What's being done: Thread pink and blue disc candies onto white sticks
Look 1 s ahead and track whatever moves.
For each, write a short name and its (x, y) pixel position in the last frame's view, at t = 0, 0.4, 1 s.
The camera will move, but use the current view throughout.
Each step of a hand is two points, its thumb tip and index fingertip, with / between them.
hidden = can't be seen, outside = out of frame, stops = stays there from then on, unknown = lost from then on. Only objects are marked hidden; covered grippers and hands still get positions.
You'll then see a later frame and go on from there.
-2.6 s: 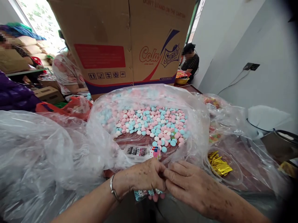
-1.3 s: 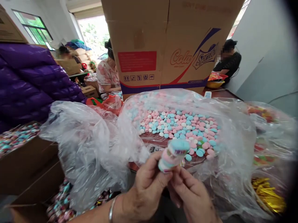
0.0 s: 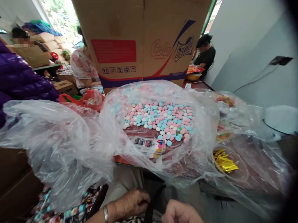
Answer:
left hand: (148, 213)/(147, 215) outside outside

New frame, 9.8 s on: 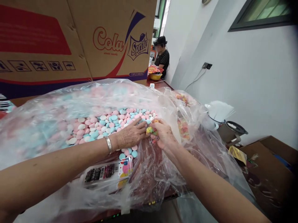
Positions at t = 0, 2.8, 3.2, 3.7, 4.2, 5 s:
left hand: (143, 137)/(146, 135) (144, 135)/(144, 136) (145, 137)/(145, 138) (141, 140)/(142, 139) stops

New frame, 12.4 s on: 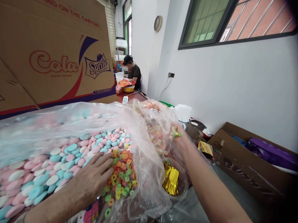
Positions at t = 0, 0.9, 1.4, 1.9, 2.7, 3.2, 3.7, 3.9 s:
clear plastic bag of colorful ring candies: (156, 124) (156, 124) (154, 127) (159, 124) (154, 130) (152, 126) (157, 123) (156, 124)
left hand: (108, 174)/(113, 175) (93, 170)/(100, 167) (130, 205)/(136, 208) (167, 159)/(173, 159) (137, 157)/(138, 161) (159, 172)/(162, 172) (154, 162)/(157, 168) (159, 147)/(163, 134)

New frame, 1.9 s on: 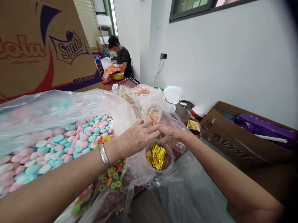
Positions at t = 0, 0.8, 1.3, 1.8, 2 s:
clear plastic bag of colorful ring candies: (150, 108) (145, 115) (142, 111) (145, 107) (144, 108)
left hand: (152, 137)/(158, 137) (126, 139)/(127, 143) (146, 149)/(149, 150) (139, 141)/(143, 146) (143, 127)/(145, 114)
right hand: (158, 141)/(154, 136) (159, 140)/(156, 139) (132, 121)/(129, 117) (133, 124)/(129, 127) (162, 132)/(164, 135)

